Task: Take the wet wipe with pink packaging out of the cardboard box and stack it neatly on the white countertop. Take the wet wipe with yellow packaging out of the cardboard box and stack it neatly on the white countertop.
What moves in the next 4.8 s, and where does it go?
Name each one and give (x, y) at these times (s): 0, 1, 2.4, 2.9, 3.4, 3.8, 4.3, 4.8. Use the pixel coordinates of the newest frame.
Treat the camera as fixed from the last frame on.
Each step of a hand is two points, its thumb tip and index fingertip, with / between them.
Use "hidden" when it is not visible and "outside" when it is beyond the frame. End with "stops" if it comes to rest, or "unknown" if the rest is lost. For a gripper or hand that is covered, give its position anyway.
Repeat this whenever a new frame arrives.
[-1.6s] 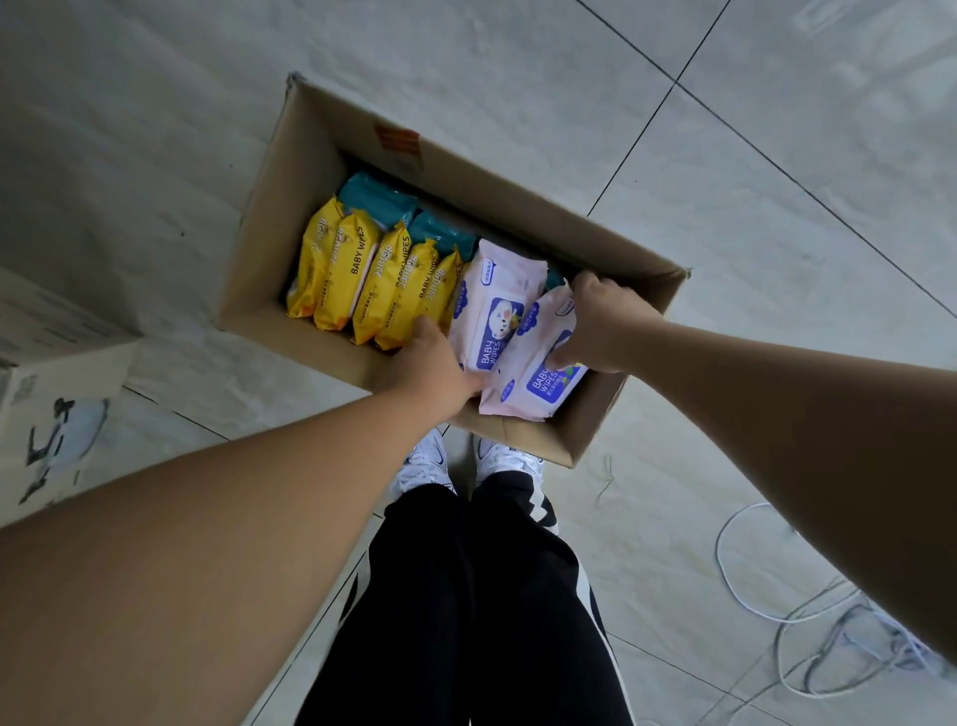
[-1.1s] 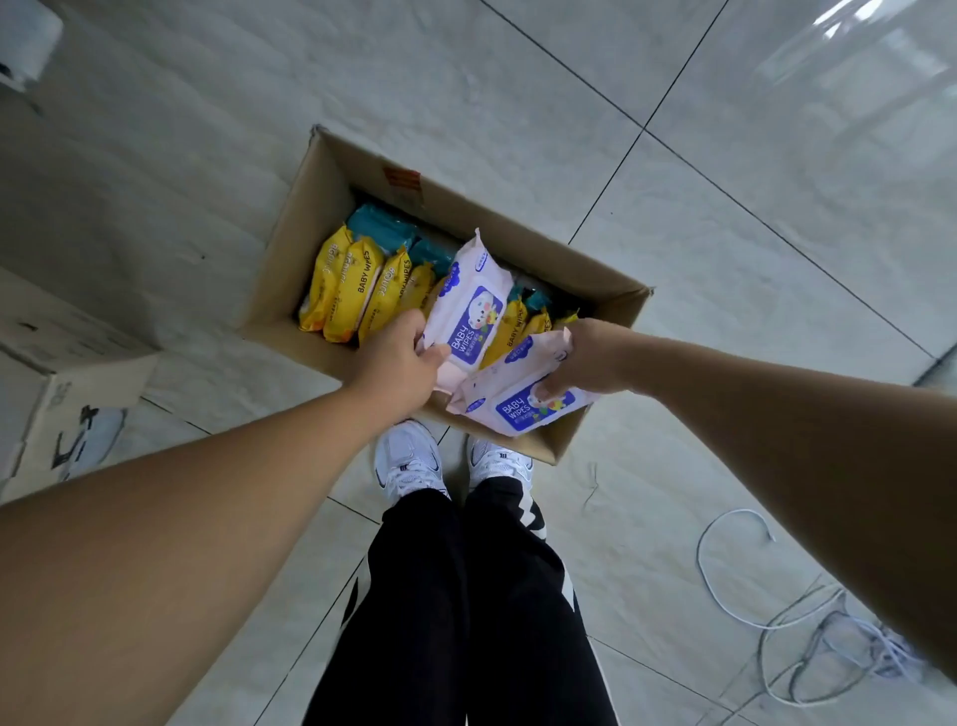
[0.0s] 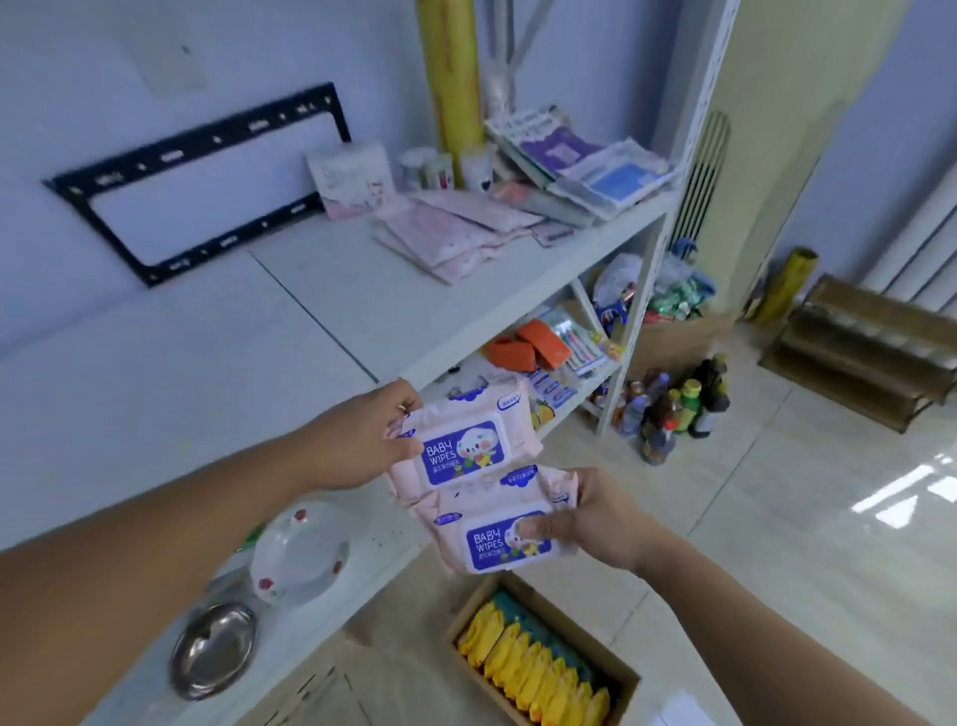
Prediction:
pink baby wipes pack: (464, 442) outside outside outside outside stops
pink baby wipes pack: (501, 524) outside outside outside outside stops
left hand: (419, 446)/(412, 423) outside outside outside (25, 512)/(34, 497) (306, 545)/(301, 543) (450, 629)/(440, 625) (556, 682)/(549, 683)
right hand: (521, 532)/(519, 507) outside outside outside (177, 483)/(194, 479) (443, 555)/(461, 553) (625, 646)/(638, 639) (663, 692)/(660, 682)

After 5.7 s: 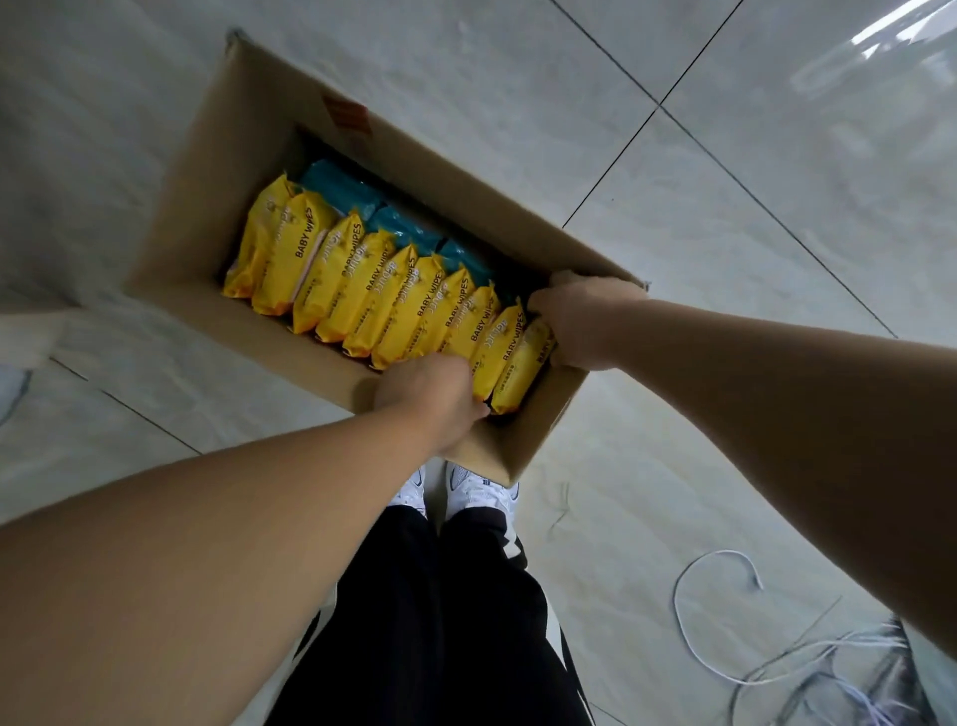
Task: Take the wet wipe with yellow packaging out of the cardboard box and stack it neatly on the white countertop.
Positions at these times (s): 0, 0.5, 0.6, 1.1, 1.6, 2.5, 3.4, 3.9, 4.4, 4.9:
yellow baby wipes pack: (496, 349) (494, 339) (492, 334) (428, 278) hidden hidden hidden hidden hidden hidden
yellow baby wipes pack: (523, 364) (516, 379) (516, 379) (530, 334) hidden hidden hidden hidden hidden hidden
left hand: (487, 402)/(451, 401) (466, 376)/(455, 359) (461, 369)/(450, 377) (363, 265)/(367, 272) unknown
right hand: (557, 349)/(539, 316) (544, 337)/(546, 326) (541, 335)/(545, 331) (606, 269)/(616, 293) unknown

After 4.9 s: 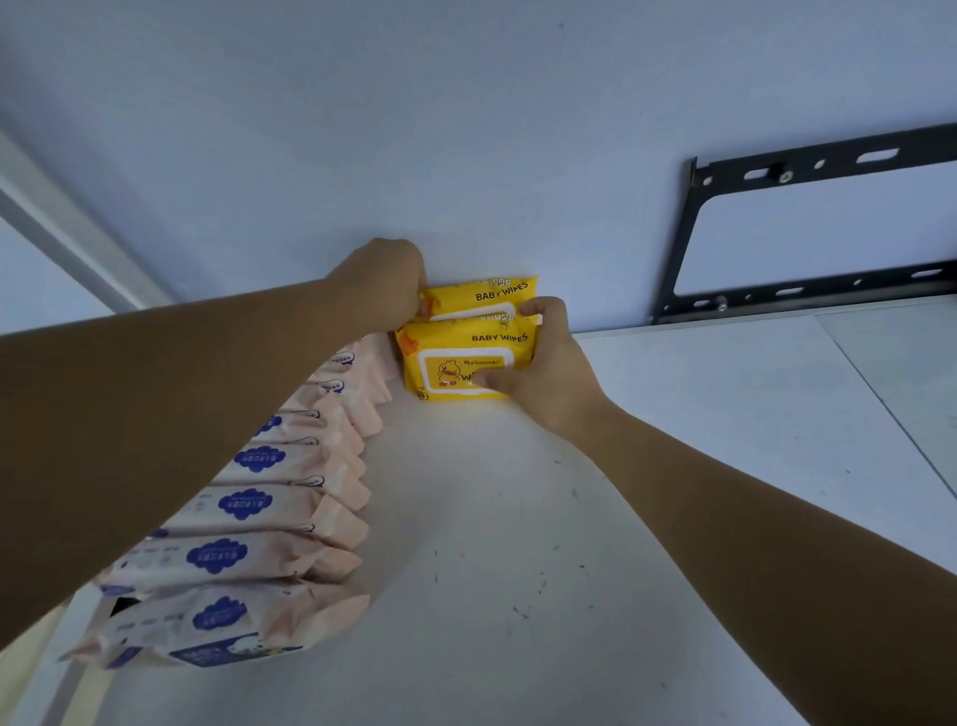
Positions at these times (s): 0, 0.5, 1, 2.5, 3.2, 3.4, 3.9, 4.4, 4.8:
yellow baby wipes pack: (467, 359) (463, 340) (471, 343) stops
left hand: (421, 306)/(406, 310) (420, 320)/(414, 308) (460, 404)/(450, 387) unknown
right hand: (475, 374)/(518, 314) (472, 349)/(522, 306) (538, 371)/(572, 346) unknown

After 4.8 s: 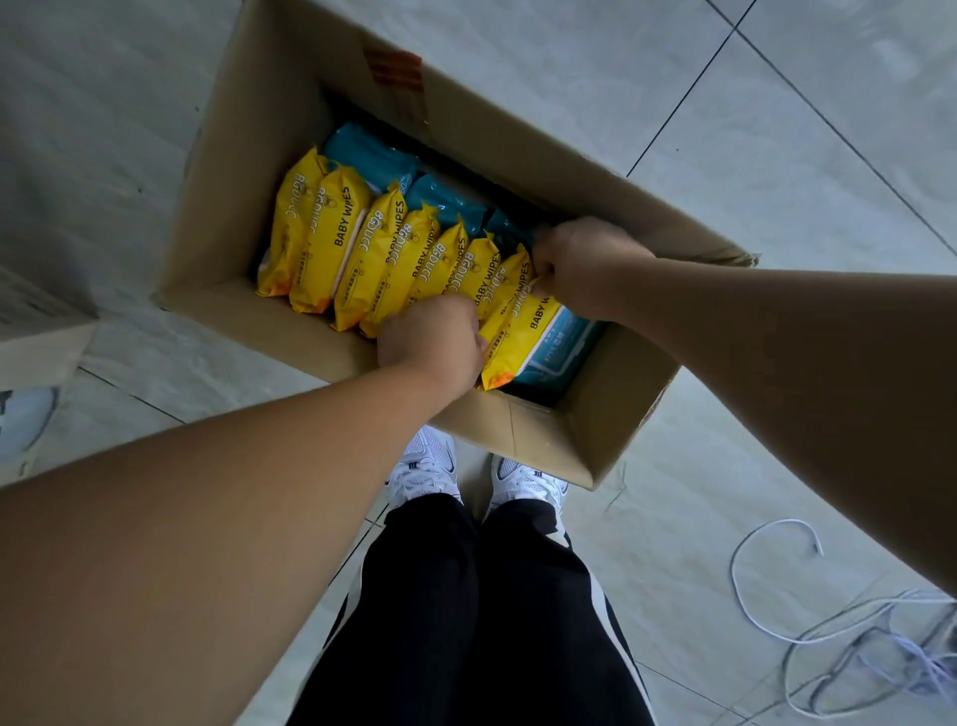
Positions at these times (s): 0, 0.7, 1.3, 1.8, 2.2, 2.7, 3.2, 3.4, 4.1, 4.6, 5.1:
yellow baby wipes pack: (504, 292) (525, 282) hidden hidden hidden hidden hidden hidden hidden hidden hidden
yellow baby wipes pack: (522, 334) (599, 371) hidden hidden hidden hidden hidden hidden hidden hidden hidden
left hand: (484, 327)/(470, 328) (453, 266)/(427, 276) unknown
right hand: (535, 286)/(547, 280) (659, 276)/(700, 291) unknown

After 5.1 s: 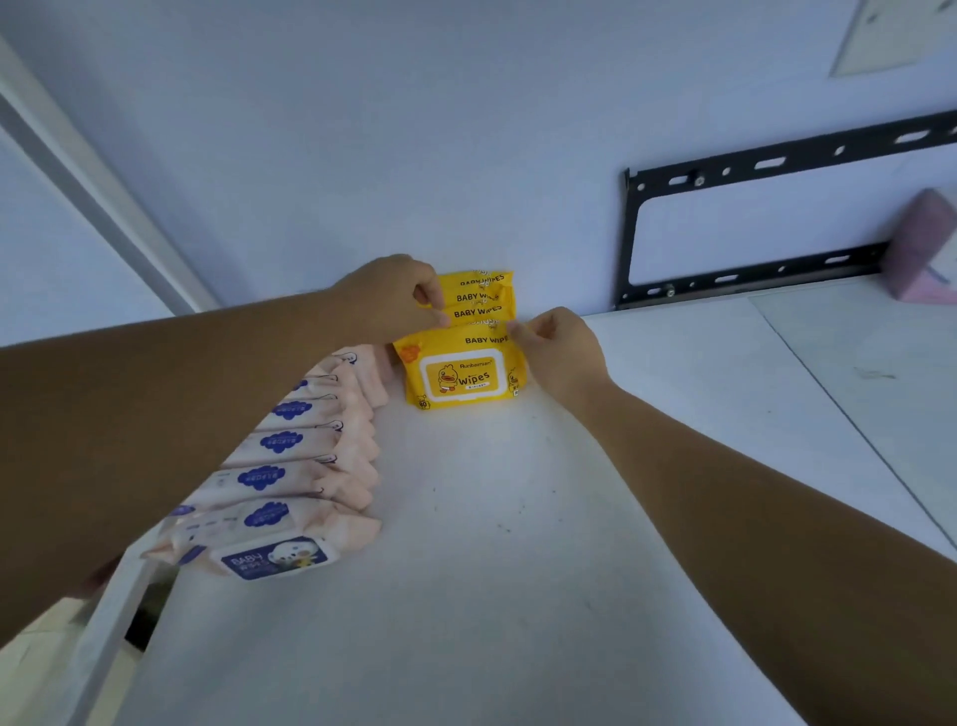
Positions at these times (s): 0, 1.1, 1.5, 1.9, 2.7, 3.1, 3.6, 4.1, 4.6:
left hand: (449, 321)/(439, 309) outside outside outside outside outside outside outside outside
right hand: (513, 316)/(529, 338) outside outside outside outside outside outside outside outside

